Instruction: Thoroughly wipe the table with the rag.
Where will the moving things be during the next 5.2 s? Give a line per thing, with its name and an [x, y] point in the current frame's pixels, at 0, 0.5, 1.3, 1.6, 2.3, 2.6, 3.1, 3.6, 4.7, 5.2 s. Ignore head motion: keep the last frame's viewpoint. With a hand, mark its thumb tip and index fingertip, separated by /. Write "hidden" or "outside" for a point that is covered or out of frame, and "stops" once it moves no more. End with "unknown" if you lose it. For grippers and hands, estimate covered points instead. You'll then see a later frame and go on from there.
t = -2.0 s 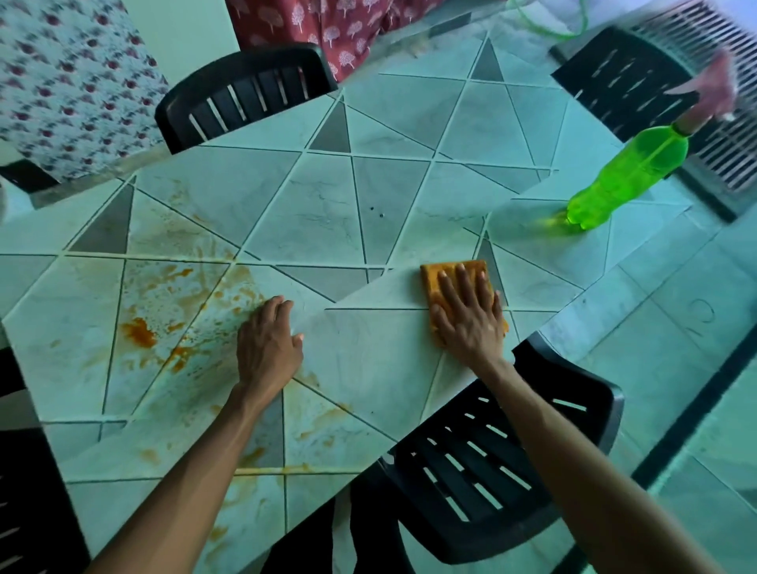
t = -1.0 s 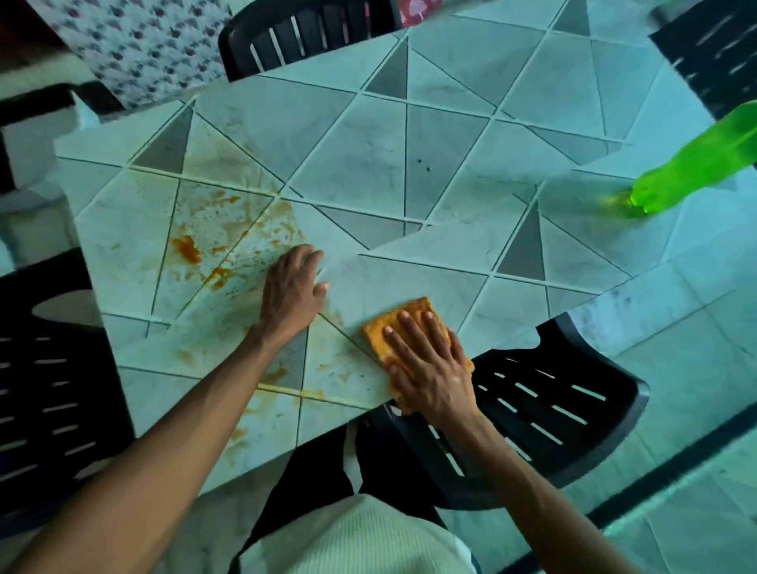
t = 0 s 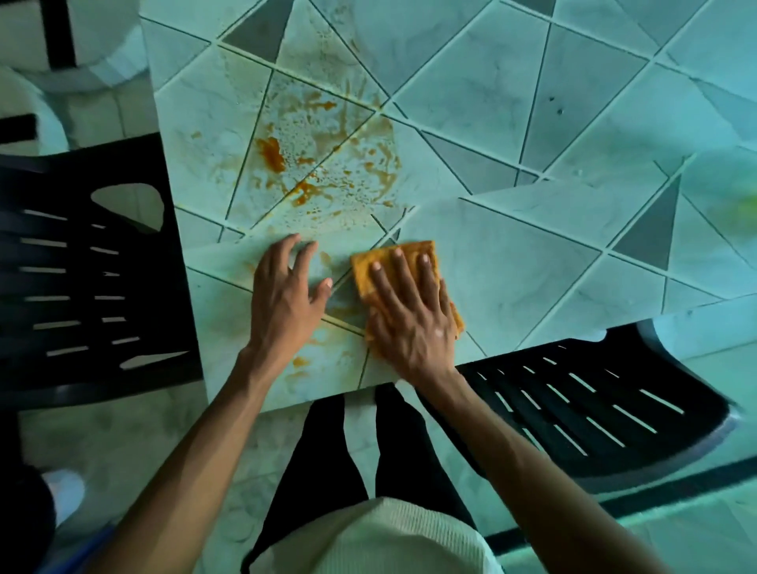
orange rag: [406, 292] [389, 267] [401, 137] [410, 261] [382, 133] [378, 93] [367, 133] [372, 74] [342, 37] [281, 7]
left hand: [325, 279]/[310, 246] [304, 284]/[295, 248] [295, 196]/[280, 161] [286, 139]/[266, 103] [280, 102]/[261, 67] [281, 104]/[262, 67] [282, 107]/[261, 67] [282, 112]/[260, 65] [280, 102]/[258, 58] [272, 103]/[248, 66]
right hand: [378, 308]/[387, 266] [359, 266]/[376, 230] [370, 141]/[387, 108] [382, 277]/[391, 237] [356, 145]/[364, 105] [348, 101]/[357, 66] [342, 146]/[348, 105] [342, 77]/[362, 45] [319, 53]/[315, 20] [257, 25]/outside

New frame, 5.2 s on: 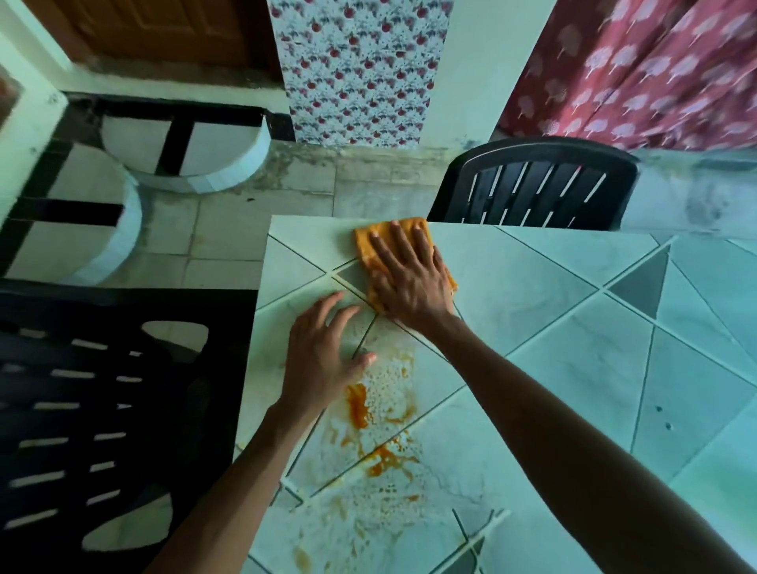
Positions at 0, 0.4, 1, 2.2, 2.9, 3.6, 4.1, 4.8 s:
orange rag: [403, 263] [446, 284] [424, 289] [431, 395] [332, 352] [347, 369] [295, 390] [349, 409]
left hand: [373, 354]/[357, 309] [335, 354]/[314, 320] [318, 360]/[301, 328] [301, 384]/[292, 352] [292, 419]/[278, 378] [292, 462]/[266, 410] [281, 491]/[256, 443] [283, 503]/[255, 452]
right hand: [376, 274]/[379, 237] [422, 285]/[428, 247] [411, 298]/[405, 258] [413, 408]/[409, 360] [313, 369]/[306, 324] [330, 394]/[322, 345] [272, 415]/[266, 365] [333, 426]/[325, 379]

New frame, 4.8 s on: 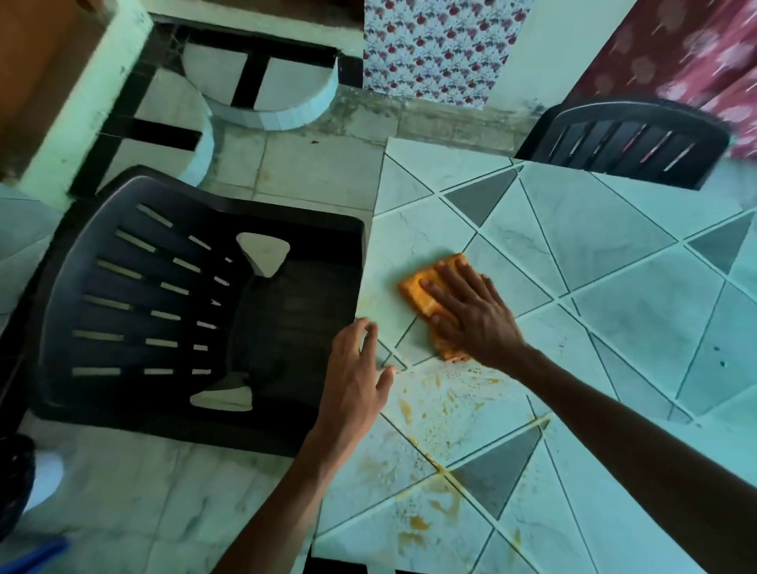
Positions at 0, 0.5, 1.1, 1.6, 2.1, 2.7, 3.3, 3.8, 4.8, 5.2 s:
orange rag: [450, 304] [425, 318] [425, 281] [499, 370] [550, 372] [530, 342] [541, 347] [515, 459] [577, 368] [531, 414]
left hand: [393, 365]/[372, 325] [393, 368]/[374, 327] [399, 365]/[384, 328] [410, 373]/[400, 338] [409, 370]/[399, 338] [407, 372]/[402, 339] [412, 372]/[401, 337] [409, 376]/[399, 339] [540, 383]/[547, 358] [488, 437]/[491, 411]
right hand: [436, 315]/[429, 279] [408, 335]/[396, 300] [416, 296]/[404, 265] [473, 379]/[476, 340] [523, 371]/[538, 338] [505, 338]/[521, 307] [512, 343]/[534, 314] [485, 457]/[498, 414] [602, 403]/[613, 389] [533, 441]/[535, 431]

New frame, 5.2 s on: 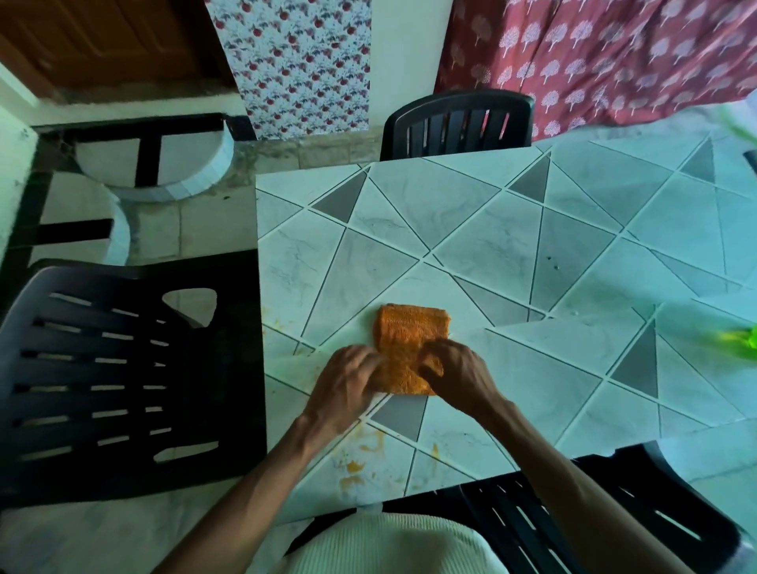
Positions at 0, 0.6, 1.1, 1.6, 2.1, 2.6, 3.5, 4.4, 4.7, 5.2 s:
orange rag: [412, 347] [473, 290] [434, 343] [390, 355] [350, 346] [280, 274] [373, 412] [422, 349] [424, 402] [461, 452]
left hand: [383, 374]/[384, 356] [331, 358]/[308, 317] [333, 359]/[310, 315] [318, 366]/[297, 332] [311, 396]/[284, 362] [306, 409]/[272, 373] [304, 442]/[273, 399] [348, 429]/[338, 393] stops
right hand: [417, 366]/[420, 359] [445, 287]/[467, 261] [410, 354]/[410, 315] [371, 375]/[362, 333] [327, 364]/[317, 324] [255, 289]/[249, 259] [350, 421]/[348, 380] [395, 349]/[407, 317] [399, 407]/[406, 366] [430, 455]/[440, 409]

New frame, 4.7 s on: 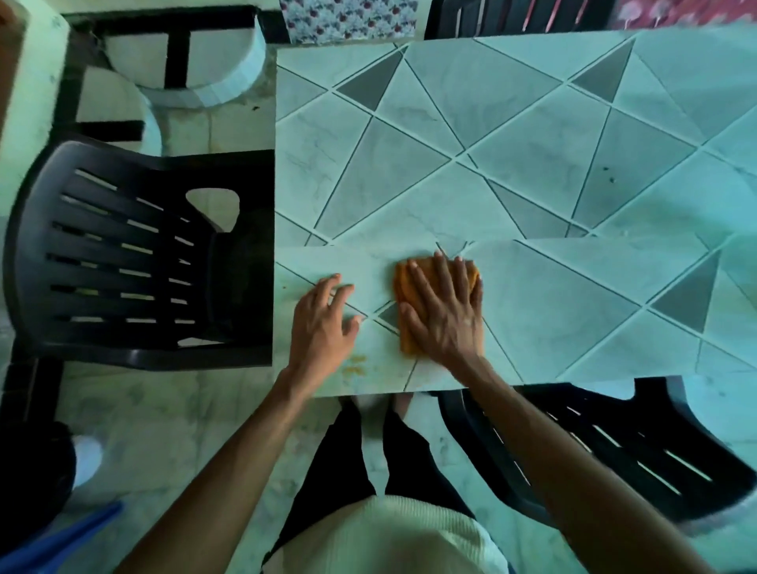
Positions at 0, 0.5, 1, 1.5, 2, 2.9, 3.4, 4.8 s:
orange rag: [435, 304] [468, 358] [469, 351] [348, 374] [347, 224] [289, 315] [295, 302] [454, 340]
left hand: [357, 320]/[350, 292] [353, 320]/[347, 291] [292, 343]/[287, 309] [289, 349]/[287, 311] [290, 348]/[285, 306] [234, 341]/[261, 340] [244, 330]/[262, 335] [304, 379]/[311, 317]
right hand: [408, 306]/[421, 267] [435, 357]/[452, 314] [441, 347]/[467, 311] [321, 377]/[337, 334] [314, 224]/[336, 190] [257, 327]/[275, 280] [259, 305]/[286, 262] [423, 339]/[443, 299]

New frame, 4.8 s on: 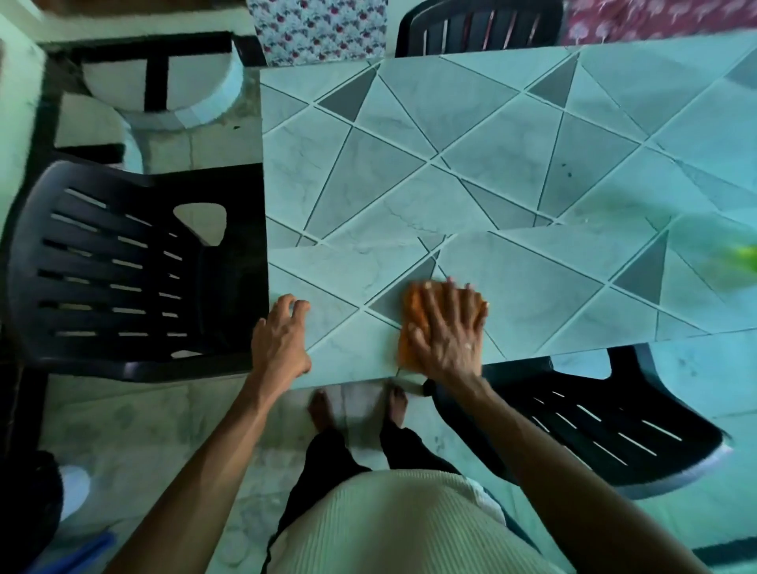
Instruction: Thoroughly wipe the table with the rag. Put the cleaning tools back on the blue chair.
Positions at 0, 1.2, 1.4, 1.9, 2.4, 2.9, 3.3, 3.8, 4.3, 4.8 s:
orange rag: [441, 324] [396, 333] [395, 333] [416, 338] [657, 421] outside outside outside outside outside
green spray bottle with pink nozzle: hidden outside outside outside outside outside outside outside outside [689, 410]
left hand: [303, 370]/[306, 311] [307, 363]/[307, 313] [337, 351]/[335, 333] [389, 329]/[379, 329] [658, 402]/[608, 341] outside outside outside outside outside
right hand: [413, 325]/[428, 287] [369, 329]/[385, 289] [407, 341]/[437, 323] [420, 347]/[427, 327] [677, 418]/[677, 389] outside outside outside outside outside

